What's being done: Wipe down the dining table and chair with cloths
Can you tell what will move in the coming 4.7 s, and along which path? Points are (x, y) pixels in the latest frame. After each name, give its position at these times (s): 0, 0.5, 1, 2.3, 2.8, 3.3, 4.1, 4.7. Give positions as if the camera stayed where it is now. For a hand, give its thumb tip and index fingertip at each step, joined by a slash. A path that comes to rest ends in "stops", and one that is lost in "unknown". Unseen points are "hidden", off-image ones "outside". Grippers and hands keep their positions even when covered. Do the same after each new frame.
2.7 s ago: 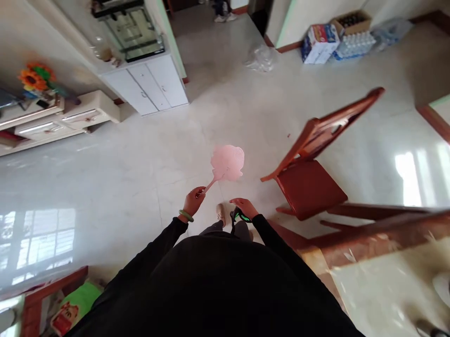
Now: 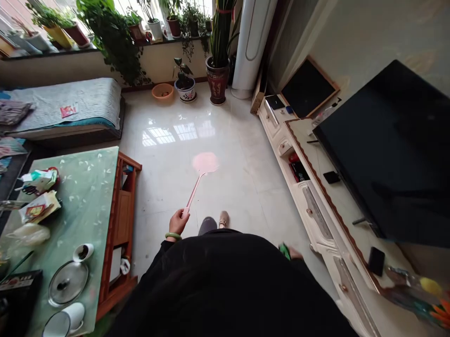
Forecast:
pink fly swatter: (202, 170) (185, 111) outside outside hidden hidden hidden hidden
green and black cloth: hidden hidden (252, 43) outside outside outside (244, 34) (232, 43)
left hand: (188, 215)/(187, 213) (183, 137)/(181, 137) (229, 8)/(225, 9) outside outside outside (239, 26)/(237, 32) (229, 40)/(226, 48)

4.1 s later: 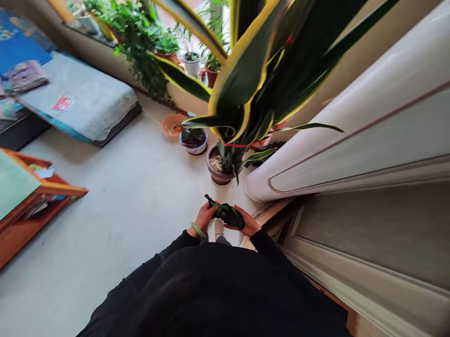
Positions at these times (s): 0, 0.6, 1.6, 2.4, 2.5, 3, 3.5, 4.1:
green and black cloth: (228, 214) (171, 236) outside outside hidden hidden hidden hidden
left hand: (220, 207)/(218, 205) (152, 242)/(154, 237) outside unknown
right hand: (231, 206)/(226, 208) (179, 218)/(173, 226) outside outside outside unknown

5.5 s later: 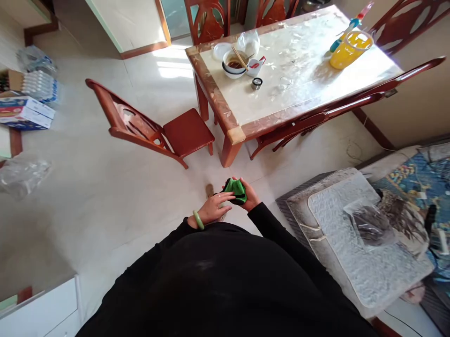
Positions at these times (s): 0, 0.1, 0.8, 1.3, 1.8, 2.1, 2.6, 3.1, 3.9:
green and black cloth: (236, 191) (239, 176) (245, 116) (238, 86) (241, 87) (241, 89) (239, 88) (239, 87) (229, 99)
left hand: (232, 206)/(236, 199) (226, 189)/(229, 184) (215, 102)/(208, 105) (214, 106)/(208, 111) stops
right hand: (237, 175)/(233, 177) (242, 163)/(240, 165) (241, 123)/(240, 120) (238, 88)/(240, 87) (241, 93)/(238, 92) (242, 93)/(237, 92) (241, 92)/(236, 91) (241, 92)/(236, 91) (231, 105)/(225, 102)

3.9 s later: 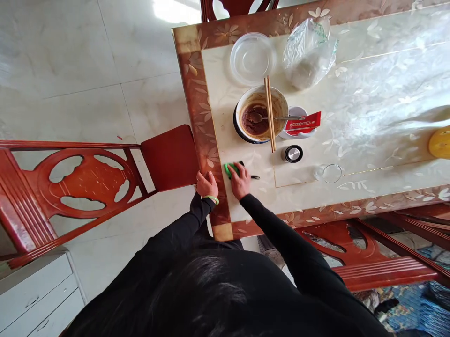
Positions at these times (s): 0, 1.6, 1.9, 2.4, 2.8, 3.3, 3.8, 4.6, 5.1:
green and black cloth: (233, 169) (339, 197) (284, 203) (285, 207) (285, 207) (285, 207) (276, 197) (272, 181) (272, 182)
sauce bowl with chopsticks and spoon: (261, 114) (261, 114) (261, 114) (261, 114) (261, 114) (261, 114) (261, 114) (253, 119) (219, 152)
clear drinking glass: (328, 173) (328, 173) (328, 173) (322, 166) (319, 162) stops
left hand: (208, 173)/(199, 171) (226, 164)/(225, 147) (226, 164)/(225, 147) (226, 164)/(225, 149) (226, 166)/(226, 150) (226, 167)/(227, 152) (229, 131)/(226, 128) (236, 133)/(240, 126) (206, 167)/(209, 157)
right hand: (233, 175)/(227, 165) (324, 199)/(329, 187) (273, 205)/(272, 198) (307, 165)/(330, 162) (278, 157)/(301, 140) (295, 148)/(319, 133) (268, 196)/(275, 188) (265, 180)/(272, 172) (266, 180)/(273, 172)

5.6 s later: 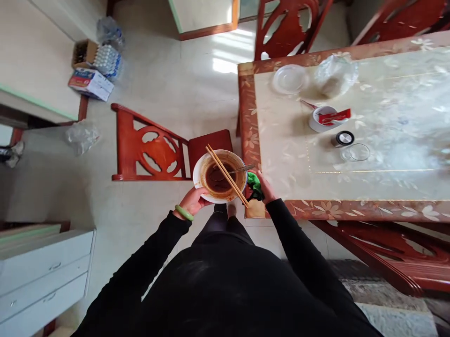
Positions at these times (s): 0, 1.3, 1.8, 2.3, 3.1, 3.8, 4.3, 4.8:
green and black cloth: (255, 185) hidden (42, 133) (50, 64) outside outside outside outside
sauce bowl with chopsticks and spoon: (219, 176) (12, 208) (8, 135) (19, 46) outside outside outside outside
left hand: (209, 192)/(212, 181) (32, 217)/(48, 209) (23, 147)/(41, 147) (27, 58)/(48, 65) outside outside outside outside

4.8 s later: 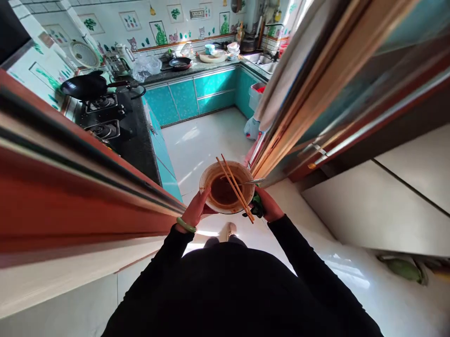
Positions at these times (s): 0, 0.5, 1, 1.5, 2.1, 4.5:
green and black cloth: (234, 210) (227, 127) (228, 93) (227, 69) (235, 55) (209, 63)
sauce bowl with chopsticks and spoon: (227, 187) (205, 111) (212, 77) (214, 56) (225, 43) (199, 53)
left hand: (212, 185)/(214, 185) (196, 117)/(199, 123) (206, 82)/(207, 88) (206, 61)/(209, 68) (219, 46)/(222, 53) (194, 61)/(194, 66)

